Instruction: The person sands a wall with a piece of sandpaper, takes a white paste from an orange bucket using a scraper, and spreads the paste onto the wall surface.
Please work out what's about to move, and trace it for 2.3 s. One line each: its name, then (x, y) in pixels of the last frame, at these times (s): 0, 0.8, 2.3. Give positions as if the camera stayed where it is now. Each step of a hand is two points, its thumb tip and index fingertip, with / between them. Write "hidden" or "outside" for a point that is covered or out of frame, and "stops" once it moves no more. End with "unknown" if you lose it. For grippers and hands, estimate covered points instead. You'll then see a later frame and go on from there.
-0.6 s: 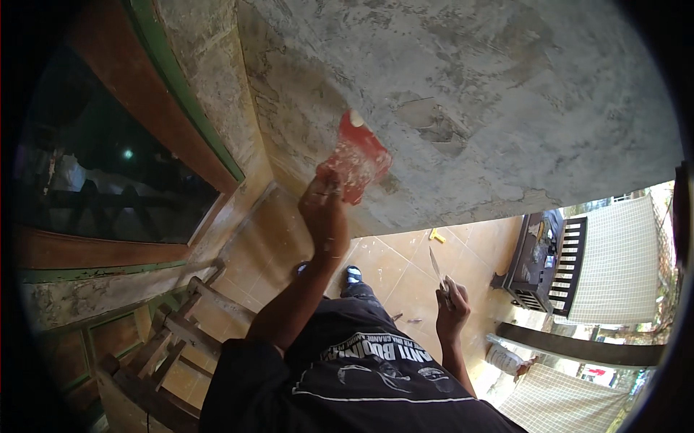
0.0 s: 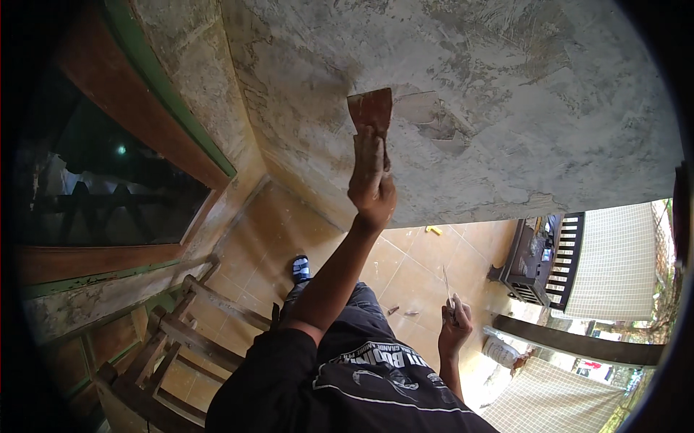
wide red scraper: (371, 117) (391, 162) (417, 140)
narrow metal putty knife: (449, 294) (455, 295) (500, 250)
left hand: (386, 161)/(377, 136) (394, 196)/(398, 180) (435, 173)/(431, 150)
right hand: (445, 309)/(454, 296) (449, 308)/(459, 295) (499, 264)/(501, 253)

